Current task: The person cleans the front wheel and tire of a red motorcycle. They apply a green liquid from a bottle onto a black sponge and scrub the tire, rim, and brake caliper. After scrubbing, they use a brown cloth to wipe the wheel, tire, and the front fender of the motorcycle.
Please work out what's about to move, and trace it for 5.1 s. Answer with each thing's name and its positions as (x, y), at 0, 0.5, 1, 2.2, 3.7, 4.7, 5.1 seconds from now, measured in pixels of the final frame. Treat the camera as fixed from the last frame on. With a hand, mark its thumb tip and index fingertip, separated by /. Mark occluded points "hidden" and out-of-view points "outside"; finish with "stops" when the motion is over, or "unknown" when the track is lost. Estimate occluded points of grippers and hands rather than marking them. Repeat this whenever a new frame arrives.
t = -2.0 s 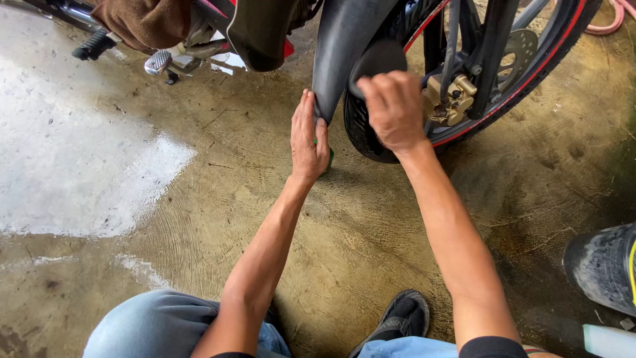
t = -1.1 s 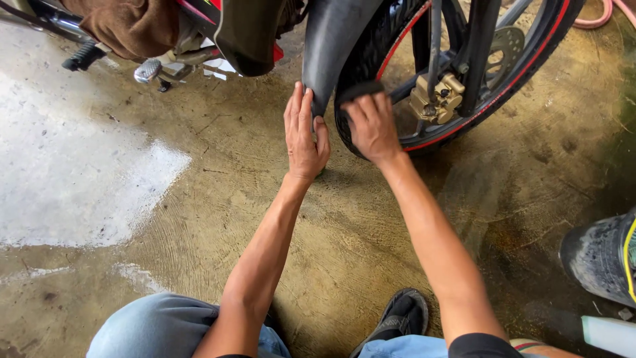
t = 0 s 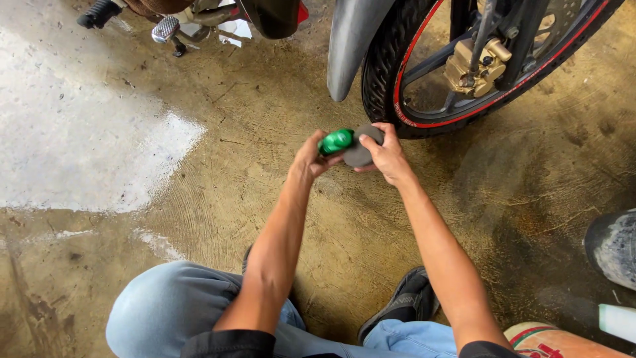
round black sponge: (363, 145) (432, 191) (479, 184) (489, 169) (497, 153) (538, 132) (564, 100)
green plastic bottle: (335, 142) (398, 163) (497, 135) (552, 105) (446, 164) (425, 178) (425, 178)
left hand: (327, 132)/(328, 142) (407, 183)/(392, 166) (489, 170)/(470, 137) (504, 141)/(489, 111) (439, 151)/(434, 163) (480, 130)/(472, 125) (533, 69)/(582, 22)
right hand: (360, 133)/(371, 124) (433, 183)/(431, 177) (488, 172)/(491, 162) (506, 154)/(510, 156) (500, 146)/(503, 145) (552, 129)/(551, 122) (584, 105)/(573, 76)

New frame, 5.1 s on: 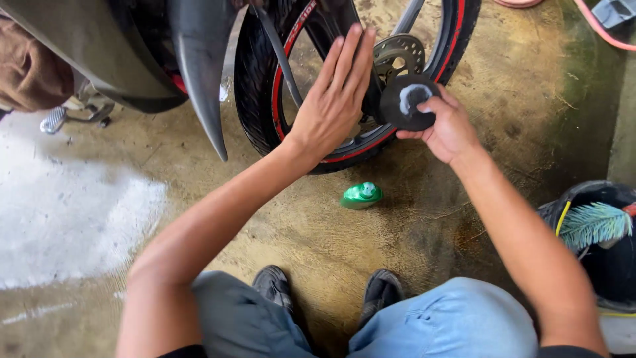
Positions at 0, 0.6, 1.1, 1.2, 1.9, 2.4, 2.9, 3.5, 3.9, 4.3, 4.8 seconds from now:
round black sponge: (410, 102) outside outside outside outside outside outside outside outside outside outside
left hand: (353, 86)/(367, 44) (382, 67)/outside (381, 29)/outside (385, 22)/outside (381, 17)/outside (380, 21)/outside (381, 24)/outside (368, 54)/outside (366, 53)/outside (373, 49)/outside (406, 12)/outside
right hand: (422, 105)/(413, 80) outside outside outside outside outside outside outside outside outside outside

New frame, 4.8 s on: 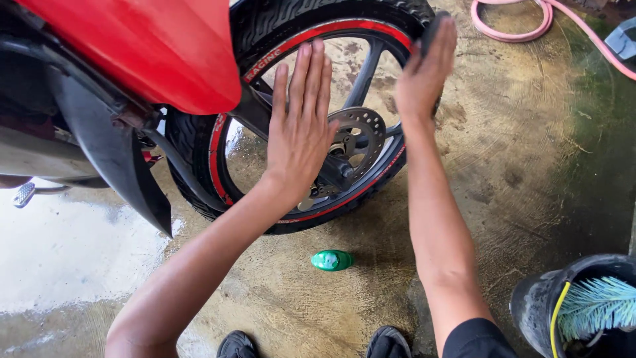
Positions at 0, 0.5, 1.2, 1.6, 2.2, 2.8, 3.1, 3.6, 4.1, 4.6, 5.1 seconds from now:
round black sponge: (431, 37) (440, 73) (422, 108) (424, 15) (417, 150) (421, 126) (387, 170) (440, 31) (379, 2) (374, 3) (433, 24)
left hand: (341, 118)/(323, 55) (352, 101)/(329, 33) (366, 114)/(342, 55) (364, 119)/(343, 60) (371, 148)/(377, 96) (376, 142)/(392, 104) (375, 142)/(388, 101) (356, 129)/(352, 69) (324, 124)/(302, 71) (319, 125)/(287, 73) (293, 122)/(321, 62)
right hand: (420, 43)/(448, 14) (428, 85)/(427, 71) (412, 119)/(417, 106) (405, 30)/(415, 22) (409, 153)/(416, 149) (409, 130)/(419, 119) (378, 172)/(384, 168) (428, 30)/(440, 10) (377, 9)/outside (386, 17)/outside (444, 59)/(447, 13)

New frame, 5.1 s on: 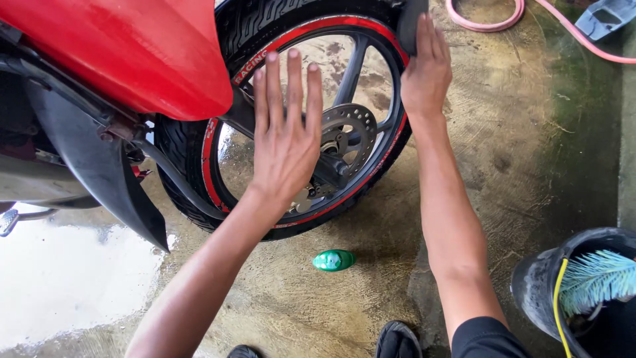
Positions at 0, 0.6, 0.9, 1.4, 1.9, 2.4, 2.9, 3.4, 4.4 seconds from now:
round black sponge: (412, 25) (331, 94) (326, 100) (320, 103) (326, 100) (375, 69) (272, 10) (271, 18) (411, 35)
motorcycle front wheel with red rim stripe: (298, 113) (298, 113) (298, 113) (302, 108) (310, 104) (297, 114) stops
left hand: (286, 125)/(311, 65) (304, 105)/(312, 90) (304, 109)/(305, 96) (306, 100)/(303, 95) (311, 113)/(308, 90) (316, 101)/(297, 63) (286, 105)/(250, 55) (282, 109)/(255, 61) (295, 113)/(293, 52)
right hand: (425, 58)/(425, 14) (406, 92)/(387, 108) (375, 131)/(367, 128) (394, 118)/(389, 117) (356, 69)/(349, 70) (376, 81)/(371, 62) (251, 50)/(240, 14) (283, 32)/(263, 5) (421, 71)/(423, 24)

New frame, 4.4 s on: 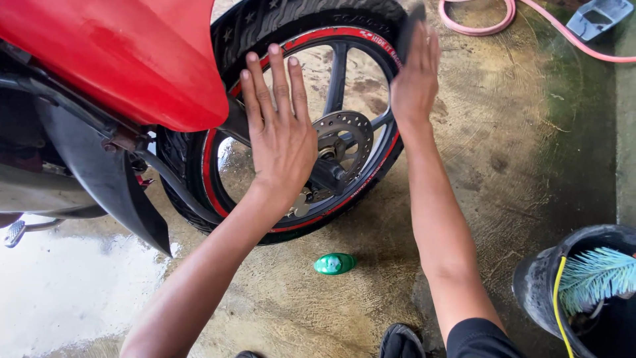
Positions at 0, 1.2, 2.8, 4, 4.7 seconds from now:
round black sponge: (409, 35) (425, 84) (327, 55) (374, 178) (333, 212)
left hand: (293, 119)/(289, 59) (349, 136)/(348, 81) (318, 158)/(292, 111) (317, 238)/(335, 215) (315, 228)/(329, 208)
right hand: (420, 71)/(421, 23) (419, 88)/(424, 85) (326, 44)/(321, 43) (364, 189)/(368, 186) (324, 228)/(326, 230)

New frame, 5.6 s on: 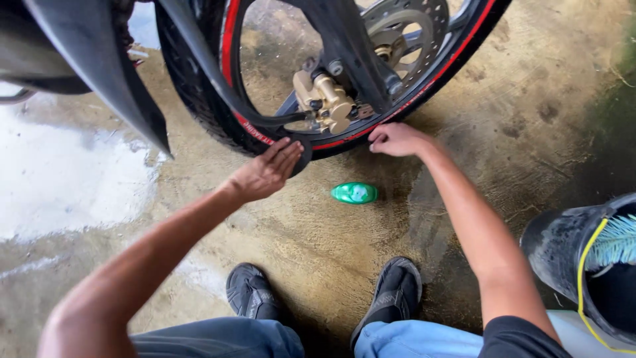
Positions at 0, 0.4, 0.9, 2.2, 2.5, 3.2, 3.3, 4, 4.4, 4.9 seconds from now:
round black sponge: (295, 156) (309, 154) (247, 137) (215, 98) (264, 156) (205, 156) (182, 167) (102, 187) (105, 192) (189, 119)
green plastic bottle: (354, 193) (354, 193) (354, 193) (354, 193) (354, 193) (233, 203) (216, 204) (143, 200) (62, 236) (62, 236)
left hand: (282, 171)/(296, 155) (301, 167)/(317, 152) (221, 148)/(242, 130) (199, 125)/(212, 93) (247, 169)/(264, 149) (195, 171)/(193, 157) (176, 175)/(177, 171) (99, 192)/(91, 180) (93, 177)/(106, 156) (135, 154)/(130, 119)
right hand: (372, 151)/(370, 145) (379, 149)/(379, 140) (348, 169)/(345, 158) (284, 190)/(292, 155) (346, 194)/(341, 152) (247, 203)/(241, 183) (227, 200)/(219, 179) (156, 192)/(127, 167) (109, 206)/(81, 176) (182, 123)/(193, 88)

